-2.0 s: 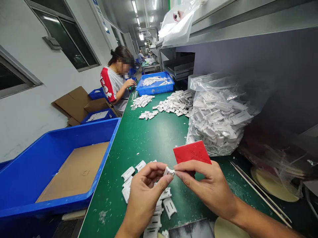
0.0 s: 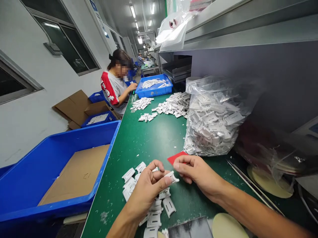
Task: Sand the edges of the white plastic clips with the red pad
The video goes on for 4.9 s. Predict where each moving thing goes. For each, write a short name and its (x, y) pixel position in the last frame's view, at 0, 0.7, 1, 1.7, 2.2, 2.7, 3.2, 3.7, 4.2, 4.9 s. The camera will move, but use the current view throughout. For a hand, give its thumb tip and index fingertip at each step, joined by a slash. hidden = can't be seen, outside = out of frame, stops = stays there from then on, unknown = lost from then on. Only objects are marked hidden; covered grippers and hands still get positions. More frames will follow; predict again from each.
red sanding pad: (179, 159) (177, 170) (180, 153) (176, 161) (178, 164) (181, 149) (176, 157) (178, 153) (180, 160) (178, 176)
white plastic clip: (172, 177) (176, 187) (170, 175) (167, 173) (177, 184) (169, 169) (166, 167) (165, 166) (162, 169) (165, 171)
left hand: (173, 178)/(164, 173) (174, 182)/(158, 180) (170, 176)/(156, 174) (171, 173)/(156, 168) (177, 180)/(158, 171) (167, 173)/(154, 160) (164, 171)/(155, 159) (165, 170)/(153, 159) (160, 164)/(158, 162) (162, 182)/(164, 177)
right hand: (173, 164)/(176, 170) (175, 164)/(167, 163) (179, 149)/(171, 149) (177, 155)/(169, 151) (176, 161)/(170, 157) (178, 155)/(171, 149) (176, 162)/(168, 155) (177, 156)/(169, 152) (181, 151)/(170, 153) (178, 177)/(163, 170)

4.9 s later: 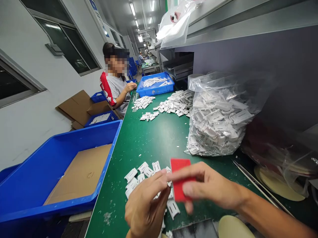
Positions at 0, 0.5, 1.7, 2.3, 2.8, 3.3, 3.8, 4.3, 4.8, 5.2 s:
red sanding pad: (182, 179) (190, 151) (184, 180) (191, 159) (262, 110) (249, 57) (180, 152) (180, 155) (183, 159) (177, 160)
white plastic clip: (168, 173) (165, 176) (166, 178) (175, 164) (216, 115) hidden hidden hidden hidden hidden
white plastic clip: (156, 166) (156, 166) (156, 166) (156, 166) (156, 166) (154, 162) (159, 164) (162, 168) (170, 159) (162, 166)
left hand: (165, 185)/(167, 180) (166, 181)/(155, 174) (172, 179)/(168, 176) (157, 163)/(148, 146) (161, 170)/(159, 163) (153, 164)/(159, 156) (160, 165)/(163, 162) (161, 169)/(163, 167) (163, 167)/(158, 153) (161, 163)/(163, 158)
right hand: (182, 181)/(166, 172) (184, 155)/(178, 146) (181, 177)/(167, 172) (181, 172)/(177, 171) (217, 131)/(213, 121) (224, 84)/(219, 70) (178, 152)/(174, 156) (175, 159)/(169, 156) (170, 166)/(172, 169) (175, 169)/(165, 166)

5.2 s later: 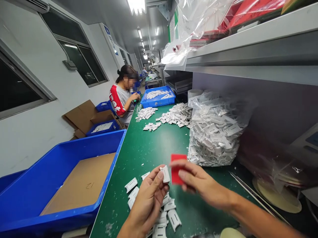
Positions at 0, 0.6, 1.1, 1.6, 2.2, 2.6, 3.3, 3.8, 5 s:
red sanding pad: (179, 169) (181, 162) (177, 176) (183, 160) (184, 159) (183, 158) (185, 159) (187, 160) (191, 164)
white plastic clip: (165, 174) (167, 177) (166, 184) (164, 175) (173, 182) (164, 173) (168, 176) (171, 175) (172, 180)
left hand: (164, 171)/(166, 166) (167, 173)/(166, 169) (169, 183)/(154, 167) (165, 174)/(162, 169) (173, 180)/(173, 177) (168, 176)/(157, 164) (170, 179)/(158, 172) (172, 177)/(168, 173) (171, 179)/(170, 173)
right hand: (177, 176)/(168, 173) (180, 164)/(173, 161) (176, 173)/(169, 162) (184, 157)/(176, 157) (181, 162)/(174, 162) (185, 161)/(177, 158) (180, 162)/(173, 160) (176, 175)/(173, 175) (180, 181)/(180, 185)

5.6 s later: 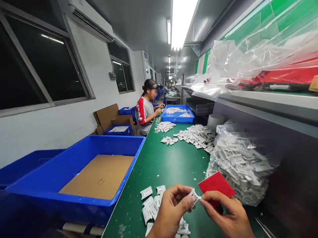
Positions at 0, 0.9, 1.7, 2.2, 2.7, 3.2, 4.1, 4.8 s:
red sanding pad: (217, 187) (252, 181) (202, 175) (205, 184) (200, 196) (206, 182) (210, 182) (208, 183)
white plastic clip: (194, 198) (220, 165) hidden hidden hidden hidden hidden hidden
white plastic clip: (147, 192) (147, 192) (153, 185) (157, 180) (185, 205) (182, 192) (182, 188) (191, 199)
left hand: (194, 196)/(192, 193) (174, 176)/(174, 174) (148, 174)/(146, 167) (161, 181)/(161, 183) (190, 200)/(191, 200) (189, 194)/(183, 184) (186, 188)/(181, 181) (190, 200)/(184, 194)
right hand: (201, 202)/(201, 205) (226, 182)/(220, 175) (197, 186)/(191, 181) (199, 196)/(192, 190) (202, 202)/(191, 195) (204, 182)/(196, 179) (205, 184)/(196, 183) (204, 189)/(195, 184)

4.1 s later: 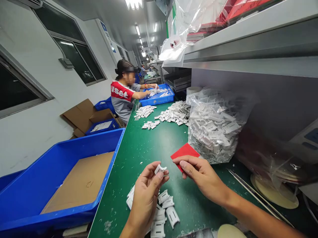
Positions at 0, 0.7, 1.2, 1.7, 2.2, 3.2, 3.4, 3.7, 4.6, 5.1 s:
red sanding pad: (185, 157) (184, 159) (187, 156) (190, 163) (189, 165) (189, 165) (189, 165) (188, 160) (186, 158) (182, 181)
white plastic clip: (160, 170) (170, 178) (168, 175) (171, 179) (171, 181) (172, 180) (171, 180) (174, 180) (177, 183) (168, 176)
left hand: (162, 169)/(159, 163) (167, 180)/(160, 177) (165, 178)/(156, 175) (172, 180)/(159, 169) (172, 181)/(159, 172) (172, 183)/(161, 168) (171, 184)/(160, 170) (172, 183)/(161, 170) (173, 184)/(157, 186) (166, 183)/(153, 194)
right hand: (180, 161)/(172, 161) (178, 166)/(172, 163) (178, 172)/(175, 170) (177, 183)/(178, 183) (178, 184)/(178, 188) (176, 187)/(174, 177) (176, 188)/(174, 182) (187, 167)/(178, 168) (182, 156)/(175, 153) (192, 211)/(167, 210)

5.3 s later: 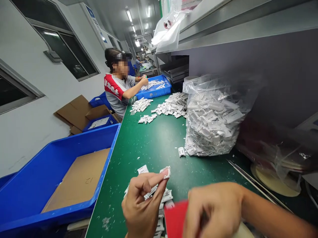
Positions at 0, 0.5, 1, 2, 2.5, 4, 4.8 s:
red sanding pad: (176, 220) (180, 160) (185, 154) (181, 155) (182, 149) (175, 161) (182, 156)
left hand: (164, 181)/(151, 193) (168, 184)/(159, 203) (165, 184)/(156, 206) (163, 181)/(159, 177) (164, 181)/(161, 177) (167, 177)/(159, 178) (161, 169)/(159, 166)
right hand: (194, 231)/outside (177, 168)/(166, 163) (179, 162)/(170, 160) (177, 159)/(169, 155) (178, 154)/(172, 152) (176, 156)/(168, 151) (170, 177)/(167, 169)

